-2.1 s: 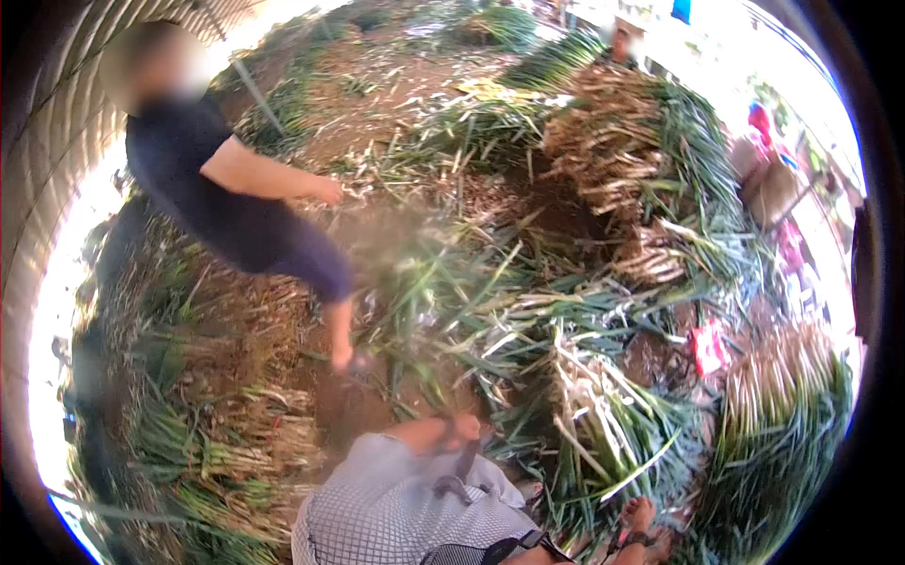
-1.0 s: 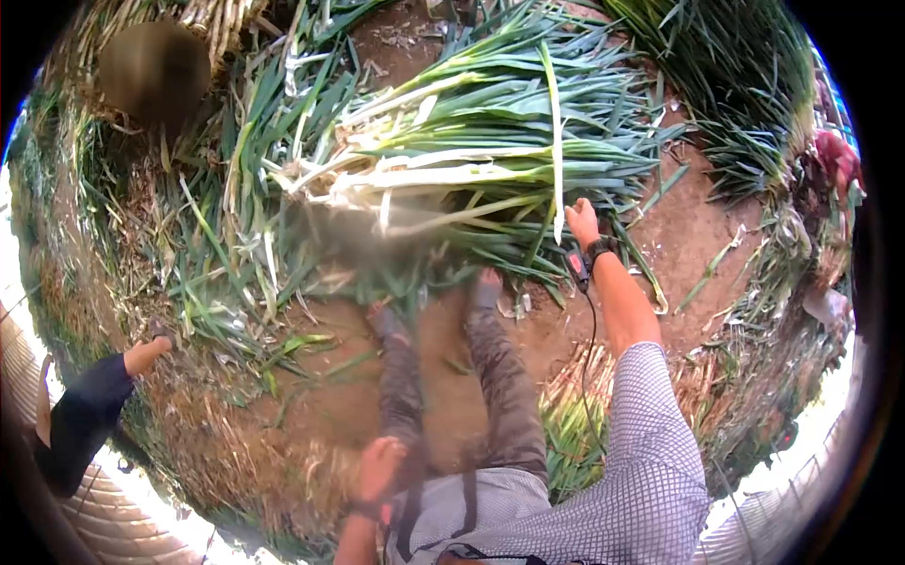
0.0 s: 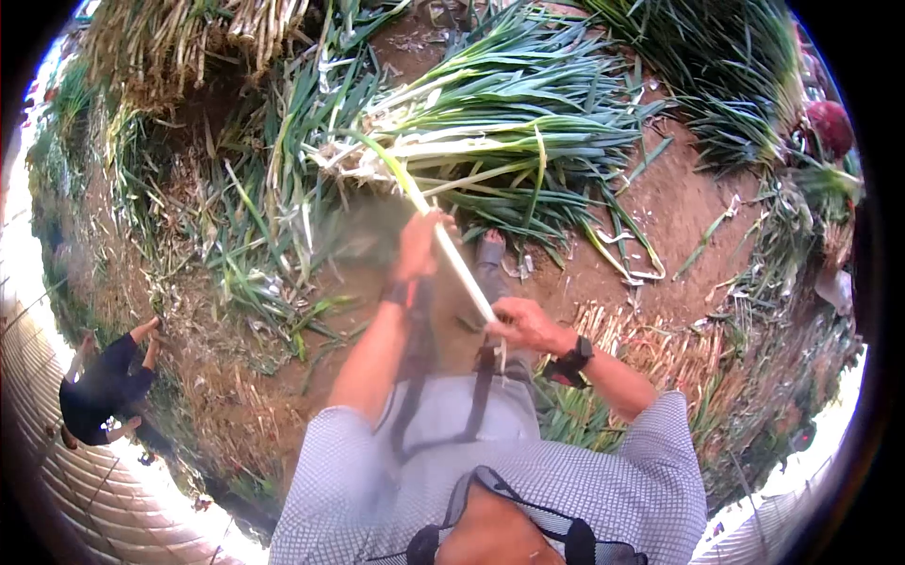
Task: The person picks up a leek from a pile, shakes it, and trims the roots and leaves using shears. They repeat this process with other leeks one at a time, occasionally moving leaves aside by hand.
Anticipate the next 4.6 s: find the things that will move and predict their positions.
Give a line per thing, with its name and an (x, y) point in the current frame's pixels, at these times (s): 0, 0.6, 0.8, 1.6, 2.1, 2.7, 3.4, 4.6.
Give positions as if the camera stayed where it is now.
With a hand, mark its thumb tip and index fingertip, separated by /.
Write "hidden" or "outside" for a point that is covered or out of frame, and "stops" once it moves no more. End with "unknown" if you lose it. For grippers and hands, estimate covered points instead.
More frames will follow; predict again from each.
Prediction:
thin peeled leek: (437, 230) (434, 263) (398, 245) (621, 157) hidden hidden hidden hidden
left hand: (434, 211)/(440, 211) (437, 274)/(451, 254) (391, 232)/(408, 225) (572, 171)/(562, 144) (380, 336)/(378, 332) (365, 314)/(366, 308) (340, 246)/(342, 244) outside
right hand: (488, 330)/(492, 320) (437, 291)/(427, 273) (475, 306)/(475, 309) (479, 253)/(469, 248) (551, 360)/(545, 361) (527, 344)/(523, 343) (602, 286)/(598, 292) unknown

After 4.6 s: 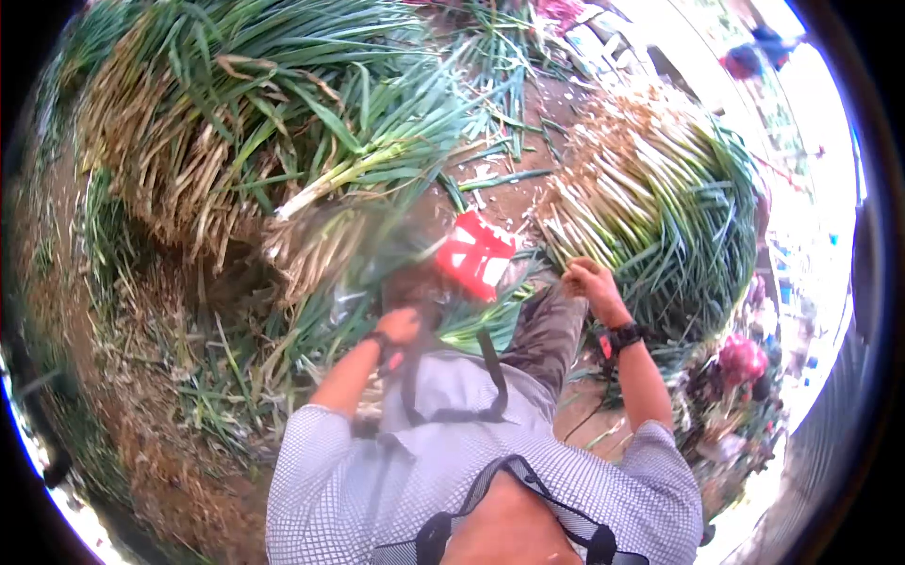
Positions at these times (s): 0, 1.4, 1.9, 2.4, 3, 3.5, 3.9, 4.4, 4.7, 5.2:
red and white plastic bag: (474, 256) (481, 242) (508, 245) hidden hidden hidden hidden hidden hidden hidden
left hand: (419, 323)/(412, 323) (466, 235)/(454, 234) (492, 233)/(492, 233) (478, 189)/(478, 188) (467, 177)/(467, 175) (441, 203)/(441, 204) (450, 207)/(451, 209) (432, 221)/(438, 218) (399, 214)/(399, 209) (353, 204)/(355, 204)
right hand: (574, 266)/(568, 266) (456, 182)/(456, 186) (448, 188)/(448, 191) (433, 181)/(430, 184) (491, 158)/(478, 167) (549, 257)/(536, 302) (529, 349)/(522, 364) (449, 283)/(433, 283) (403, 205)/(395, 199) (394, 196)/(383, 191)

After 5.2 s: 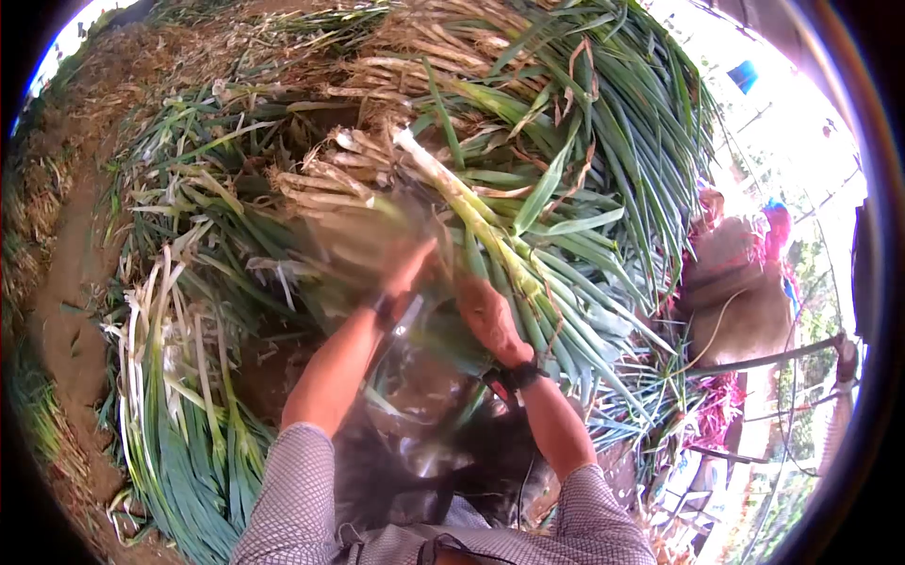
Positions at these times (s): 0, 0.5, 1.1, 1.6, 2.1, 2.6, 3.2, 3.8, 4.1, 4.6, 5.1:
black-handled trimming tool: (420, 205) (492, 266) (495, 303) (531, 295) (549, 311) (558, 319) (512, 318) (505, 328) (502, 325) (498, 297) (489, 335)
thick leafy leek: (467, 209) (467, 209) (467, 209) (467, 209) (474, 219) (483, 222) (455, 253) (451, 263) (448, 272) (453, 258) (420, 283)
left hand: (432, 241)/(431, 245) (491, 335)/(493, 328) (504, 291)/(501, 292) (510, 293)/(510, 294) (464, 220)/(458, 216) (484, 245)/(482, 228) (442, 248)/(455, 254) (439, 242)/(441, 252) (432, 250)/(427, 255) (443, 255)/(439, 250) (405, 206)/(404, 205)
right hand: (462, 300)/(464, 281) (470, 324)/(488, 296) (507, 349)/(504, 325) (536, 336)/(550, 306) (567, 345)/(571, 320) (572, 353)/(577, 325) (532, 354)/(534, 326) (524, 360)/(525, 335) (523, 361)/(526, 335) (515, 336)/(522, 305) (515, 368)/(515, 342)

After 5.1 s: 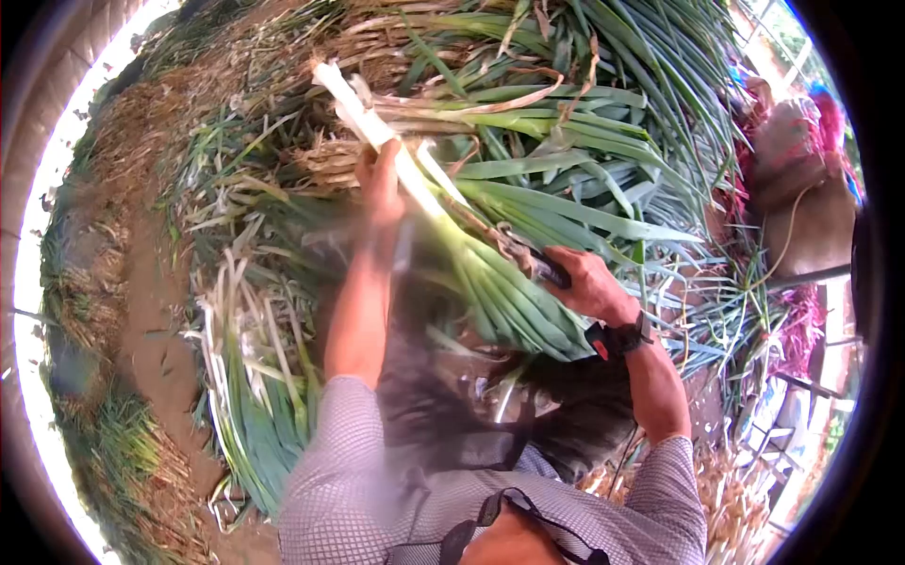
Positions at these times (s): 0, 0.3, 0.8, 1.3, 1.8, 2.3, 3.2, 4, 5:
black-handled trimming tool: (520, 253) (506, 233) (496, 232) (487, 215) (487, 219) (454, 208) (433, 205) (470, 243) (524, 263)
thick leafy leek: (433, 212) (424, 203) (429, 206) (432, 188) (429, 155) (401, 195) (402, 217) (347, 242) hidden
left hand: (396, 143)/(397, 143) (410, 147)/(423, 161) (376, 150)/(425, 162) (378, 141)/(412, 127) (399, 138)/(420, 128) (371, 151)/(405, 158) (371, 160)/(391, 176) (276, 167)/(333, 181) (349, 227)/(365, 221)
right hand: (549, 284)/(544, 255) (532, 266)/(531, 232) (523, 262)/(518, 227) (511, 246)/(507, 209) (515, 241)/(508, 206) (475, 243)/(476, 205) (457, 236)/(452, 200) (489, 274)/(481, 242) (538, 293)/(539, 265)

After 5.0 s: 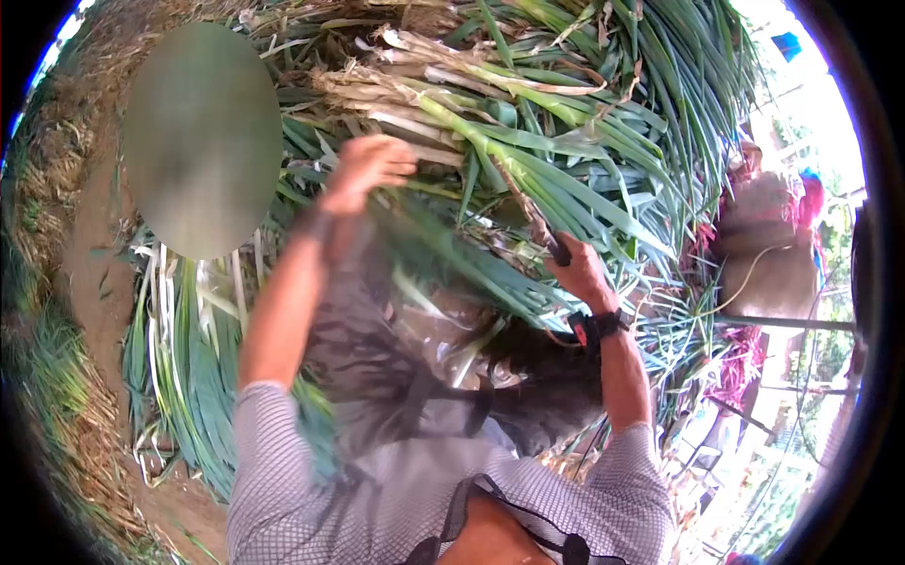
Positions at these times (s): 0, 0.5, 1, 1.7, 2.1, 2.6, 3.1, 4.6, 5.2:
black-handled trimming tool: (542, 230) (547, 207) (564, 219) (541, 217) (525, 200) (528, 213) (550, 221) (528, 207) (522, 209)
leafy leek: (485, 144) (465, 124) (485, 131) (486, 148) (489, 160) (491, 159) (476, 153) (499, 212) (489, 207)
left hand: (394, 147)/(406, 147) (464, 127)/(463, 128) (477, 124)/(492, 132) (477, 147)/(489, 146) (501, 175)/(509, 179) (473, 162)/(492, 171) (455, 130)/(452, 141) (480, 191)/(483, 185) (469, 195)/(475, 188)
right hand: (550, 261)/(554, 236) (558, 241)/(563, 213) (573, 257)/(573, 224) (555, 253)/(557, 225) (539, 233)/(542, 205) (543, 244)/(542, 216) (560, 251)/(560, 228) (542, 239)/(543, 207) (537, 240)/(537, 206)

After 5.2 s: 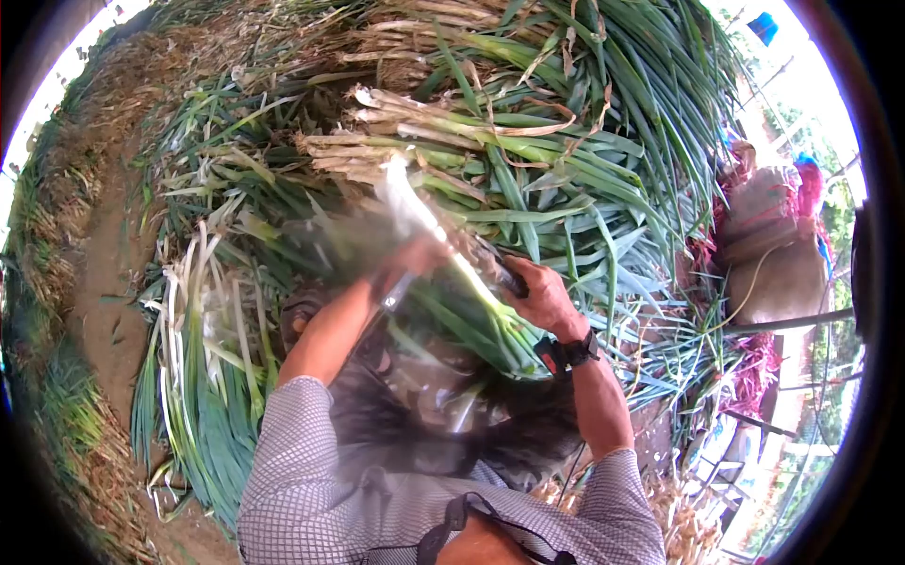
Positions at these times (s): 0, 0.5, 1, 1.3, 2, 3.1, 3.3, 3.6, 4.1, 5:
black-handled trimming tool: (489, 263) (473, 266) (480, 269) (475, 270) (487, 313) (471, 301) (453, 289) (438, 277) (467, 262) (475, 221)
leafy leek: (460, 263) (446, 257) (380, 221) (109, 196) (166, 382) hidden hidden hidden hidden hidden
slender leek with loose leaf: hidden hidden hidden hidden (391, 292) (412, 276) (380, 247) (369, 227) (402, 215) (426, 184)
left hand: (445, 250)/(450, 242) (437, 249)/(441, 244) (330, 161)/(344, 167) (38, 134)/(43, 137) (374, 221)/(378, 228) (404, 256)/(412, 255) (361, 237)/(391, 234) (331, 205)/(369, 199) (403, 201)/(404, 207) (412, 179)/(406, 183)
right hand: (507, 292)/(504, 259) (492, 299)/(488, 267) (500, 299)/(496, 269) (498, 293)/(495, 276) (511, 330)/(508, 316) (491, 318)/(484, 297) (476, 307)/(468, 284) (466, 298)/(456, 273) (491, 291)/(488, 268) (493, 253)/(494, 228)

